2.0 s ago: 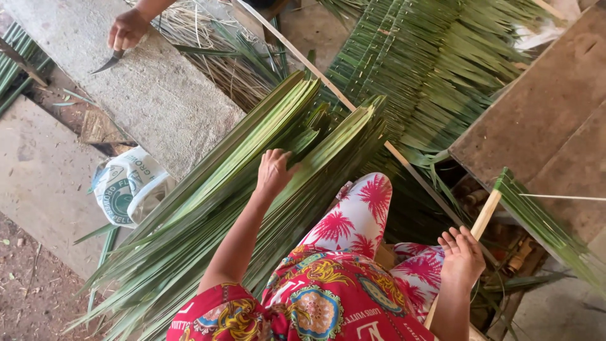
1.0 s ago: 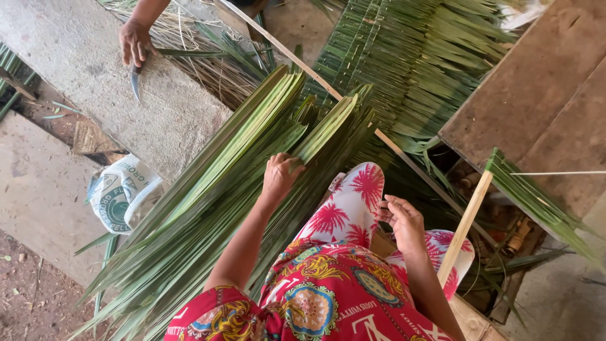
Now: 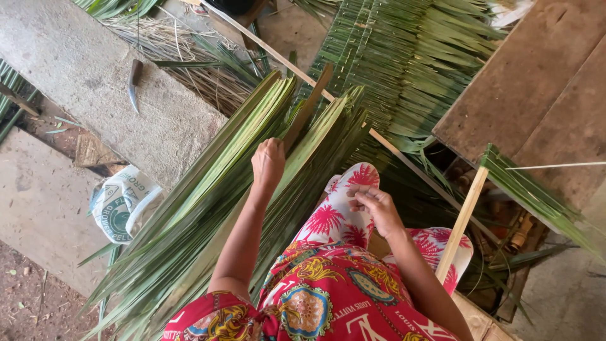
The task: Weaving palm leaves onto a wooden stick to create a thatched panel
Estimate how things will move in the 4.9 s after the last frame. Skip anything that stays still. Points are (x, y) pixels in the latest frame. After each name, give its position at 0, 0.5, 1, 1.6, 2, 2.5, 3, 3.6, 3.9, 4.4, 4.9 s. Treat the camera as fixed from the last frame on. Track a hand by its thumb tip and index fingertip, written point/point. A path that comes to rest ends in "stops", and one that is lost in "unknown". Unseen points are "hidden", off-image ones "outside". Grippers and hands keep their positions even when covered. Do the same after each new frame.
brownish-green palm leaf: (244, 197) (254, 199) (255, 201) (243, 199) (277, 206) (292, 225) (297, 230) (294, 232) (305, 223) (311, 224) (317, 225)
green palm leaf strip: hidden hidden hidden hidden hidden (240, 181) (243, 181) (242, 179) (285, 201) (297, 202) (300, 206)
left hand: (283, 143)/(283, 144) (300, 162)/(292, 151) (298, 160)/(292, 154) (275, 145)/(275, 148) (299, 164)/(301, 169) (272, 166)/(271, 158) (263, 170)/(258, 167) (268, 140)/(268, 139) (325, 165)/(324, 165) (338, 172)/(336, 174) (344, 174)/(340, 176)
right hand: (357, 193)/(352, 188) (356, 199)/(354, 192) (357, 199)/(354, 192) (355, 195)/(352, 194) (343, 180)/(339, 164) (347, 183)/(348, 170) (344, 185)/(343, 171) (340, 186)/(339, 172) (345, 185)/(348, 176) (347, 190)/(351, 185) (352, 183)/(353, 188)

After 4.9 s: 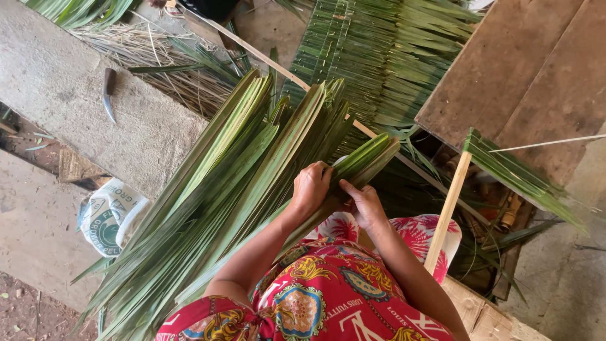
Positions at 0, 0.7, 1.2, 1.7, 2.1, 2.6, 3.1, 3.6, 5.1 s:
brownish-green palm leaf: (308, 224) (312, 221) (289, 179) (348, 151) (385, 151) (377, 142) (381, 141) (376, 143) (458, 192)
green palm leaf strip: (289, 207) (291, 207) (310, 167) (381, 156) (418, 153) (421, 154) (427, 151) (422, 154) (453, 179)
wooden stick with woven leaves: (450, 205) (450, 205) (450, 205) (450, 205) (450, 205) (450, 205) (450, 205) (450, 205) (437, 212)
left hand: (331, 170)/(327, 172) (341, 171)/(336, 172) (388, 204)/(389, 169) (410, 204)/(431, 173) (431, 183)/(454, 158) (440, 181)/(454, 158) (441, 181)/(454, 158) (443, 178)/(450, 157) (435, 163)/(426, 166)
right hand: (340, 179)/(341, 183) (347, 182)/(350, 186) (406, 192)/(402, 195) (464, 210)/(456, 209) (487, 195)/(477, 195) (487, 189)/(474, 192) (484, 184)/(466, 188) (458, 169)/(451, 182) (460, 176)/(447, 190)

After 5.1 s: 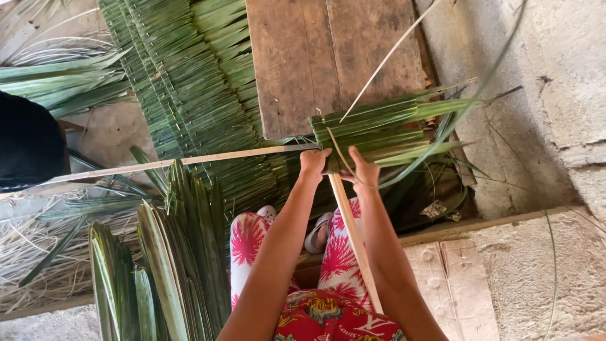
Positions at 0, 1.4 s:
left hand: (329, 148)/(326, 154) (321, 110)/(322, 108)
right hand: (353, 147)/(356, 160) (383, 147)/(380, 151)

